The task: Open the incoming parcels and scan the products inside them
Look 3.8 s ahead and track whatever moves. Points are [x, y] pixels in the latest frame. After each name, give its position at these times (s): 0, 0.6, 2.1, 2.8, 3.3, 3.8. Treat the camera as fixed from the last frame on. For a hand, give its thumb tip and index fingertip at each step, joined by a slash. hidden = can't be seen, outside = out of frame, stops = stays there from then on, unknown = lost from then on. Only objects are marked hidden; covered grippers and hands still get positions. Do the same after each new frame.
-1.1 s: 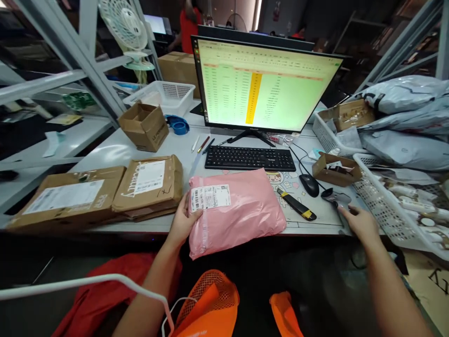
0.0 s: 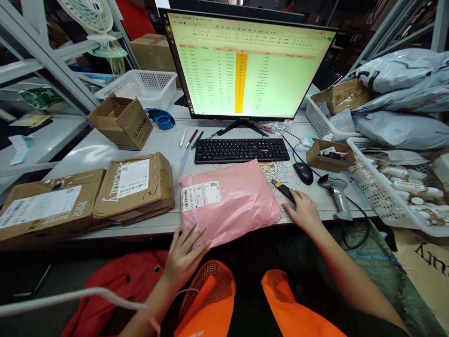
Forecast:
pink plastic mailer bag: [228, 203] [248, 188] [258, 205] [264, 205] [255, 193] [257, 194]
black and yellow utility knife: [286, 192] [312, 179] hidden hidden hidden hidden
left hand: [204, 247]/[212, 242] [194, 184]/[191, 194] [241, 221]/[235, 231] [247, 234]/[242, 229] [241, 205]/[232, 208] [233, 197]/[228, 203]
right hand: [286, 200]/[289, 189] [317, 199]/[313, 181] [264, 236]/[261, 228] [258, 227]/[250, 227] [253, 204]/[251, 205] [249, 218]/[250, 219]

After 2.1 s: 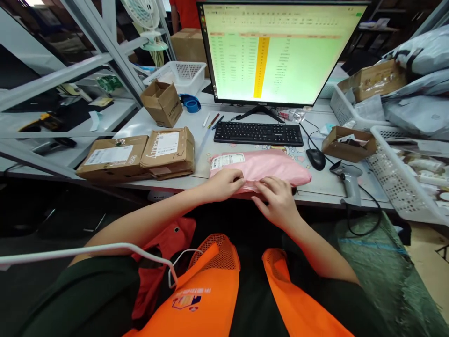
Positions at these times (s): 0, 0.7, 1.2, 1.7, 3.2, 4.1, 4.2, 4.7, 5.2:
pink plastic mailer bag: [260, 170] [265, 170] [258, 158] [260, 160] [246, 150] [245, 172] [244, 172] [244, 170] [266, 178]
black and yellow utility knife: hidden hidden hidden hidden [252, 157] [297, 173] stops
left hand: [244, 182]/[238, 189] [247, 190]/[244, 188] [245, 166]/[238, 170] [240, 161]/[235, 167] [221, 147]/[217, 156] [232, 180]/[227, 185] [235, 188]/[229, 191] [236, 180]/[232, 183] [250, 171]/[261, 170]
right hand: [262, 196]/[260, 188] [258, 189]/[251, 188] [255, 167]/[253, 169] [250, 176]/[252, 179] [256, 169]/[249, 150] [280, 186]/[274, 181] [250, 206]/[242, 199] [238, 196]/[243, 203] [269, 192]/[278, 199]

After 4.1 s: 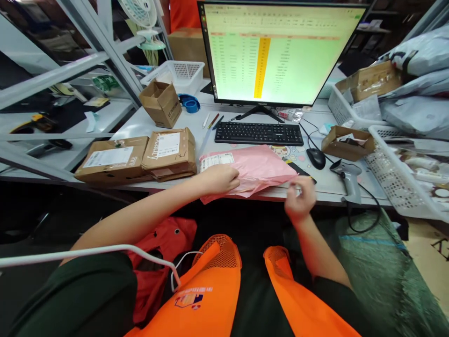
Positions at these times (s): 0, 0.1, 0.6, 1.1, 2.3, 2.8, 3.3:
pink plastic mailer bag: [249, 171] [247, 171] [247, 170] [271, 177] [149, 299] [178, 292] [169, 314]
left hand: [236, 180]/[230, 185] [239, 187]/[233, 191] [240, 180]/[236, 182] [255, 171]/[265, 169] [184, 316]/[151, 325] [182, 268]/[172, 268] [171, 301]/[155, 290]
right hand: [283, 185]/[278, 179] [254, 205]/[247, 198] [242, 195]/[246, 202] [273, 191]/[282, 198] unknown

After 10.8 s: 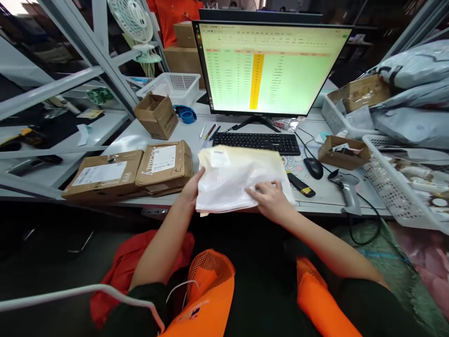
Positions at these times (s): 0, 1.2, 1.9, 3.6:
grey handheld barcode scanner: [347, 185] [291, 168] [278, 185] [349, 179]
cream and white beauty pouch: [242, 179] [255, 188] [271, 205] [263, 193]
left hand: [206, 164]/[218, 168] [231, 184]/[221, 174] [223, 181]/[221, 173] [234, 165]/[229, 167]
right hand: [258, 200]/[247, 189] [286, 183]/[294, 185] [273, 198]/[275, 199] [345, 182]/[353, 187]

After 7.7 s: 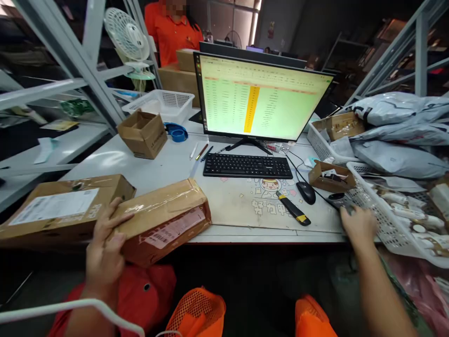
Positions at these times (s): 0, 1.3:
right hand: [335, 204]/[339, 205] [271, 179]/[275, 171]

